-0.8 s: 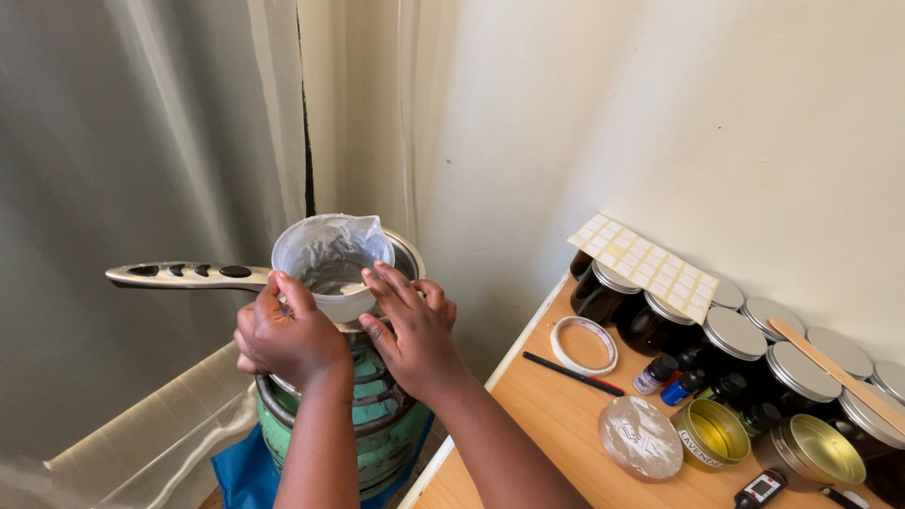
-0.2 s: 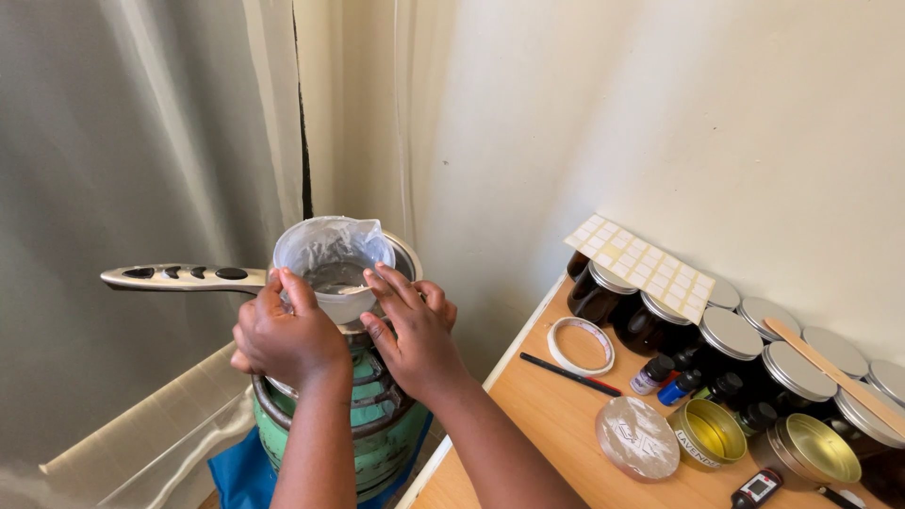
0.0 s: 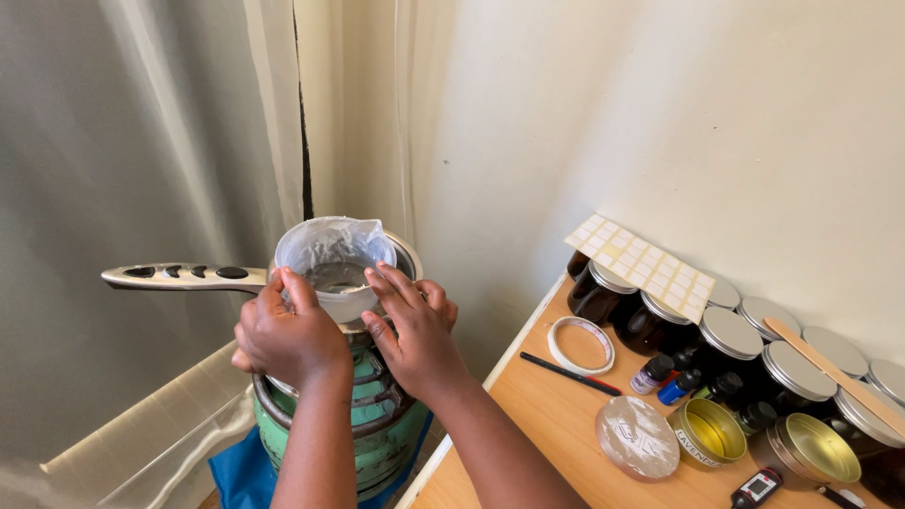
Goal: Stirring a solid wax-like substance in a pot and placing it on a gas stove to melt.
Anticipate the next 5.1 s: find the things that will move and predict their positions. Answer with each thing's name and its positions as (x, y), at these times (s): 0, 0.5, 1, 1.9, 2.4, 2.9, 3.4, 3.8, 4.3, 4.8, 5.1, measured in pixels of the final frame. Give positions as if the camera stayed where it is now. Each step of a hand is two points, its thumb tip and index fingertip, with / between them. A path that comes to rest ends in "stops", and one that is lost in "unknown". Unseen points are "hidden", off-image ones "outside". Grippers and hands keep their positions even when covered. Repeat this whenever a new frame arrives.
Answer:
translucent plastic measuring cup: (335, 266) (339, 267) (344, 266) (355, 264) (351, 267) (353, 261) (362, 268) stops
short wooden stirring stick: (353, 290) (358, 289) (363, 289) (379, 292) (370, 296) (373, 286) (386, 291) (397, 280) (387, 295) (392, 271) (393, 275)
left hand: (286, 271)/(281, 276) (291, 270)/(286, 277) (295, 271)/(291, 277) (310, 273)/(306, 278) (307, 286)/(298, 283) (310, 285)/(306, 285) (307, 283)/(308, 282) (299, 288)/(308, 284) stops
right hand: (369, 316)/(369, 275) (373, 313)/(372, 272) (375, 310)/(376, 272) (376, 306)/(385, 273) (372, 309)/(383, 277) (383, 300)/(385, 290) (389, 298)/(396, 288) (410, 279)/(403, 268) (416, 285)/(398, 285) (422, 281)/(410, 265) (423, 281)/(410, 269)

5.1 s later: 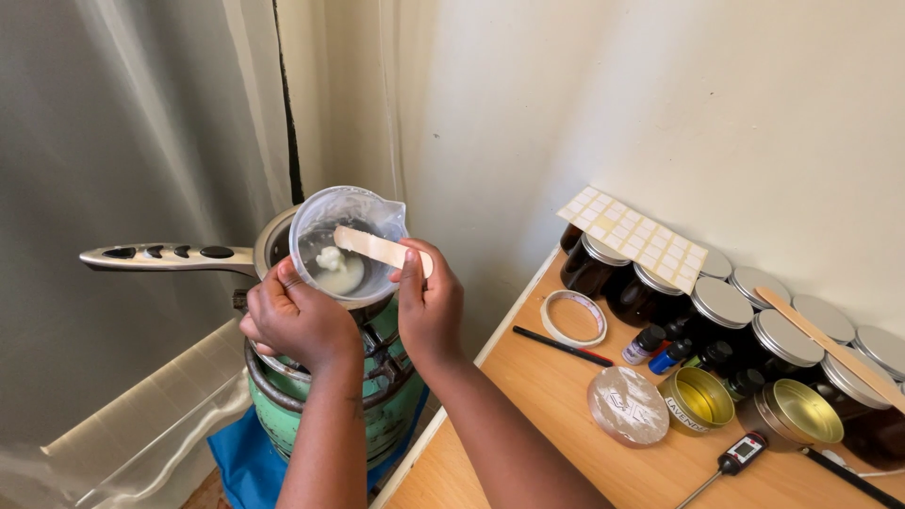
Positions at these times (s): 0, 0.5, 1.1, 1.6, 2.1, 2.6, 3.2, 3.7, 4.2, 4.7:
short wooden stirring stick: (382, 250) (372, 267) (356, 259) (370, 267) (354, 258) (370, 273) (348, 254) (364, 276) (352, 252) (365, 273)
left hand: (280, 266)/(296, 263) (284, 262)/(297, 261) (285, 262)/(295, 261) (291, 257)/(297, 260) stops
right hand: (413, 256)/(399, 244) (391, 264)/(383, 257) (371, 279)/(368, 274) (382, 262)/(372, 255) (375, 282)/(360, 283) (385, 260)/(370, 256) (369, 276)/(355, 270) (380, 264)/(369, 260) (373, 277)/(360, 272) (394, 253)/(376, 252)

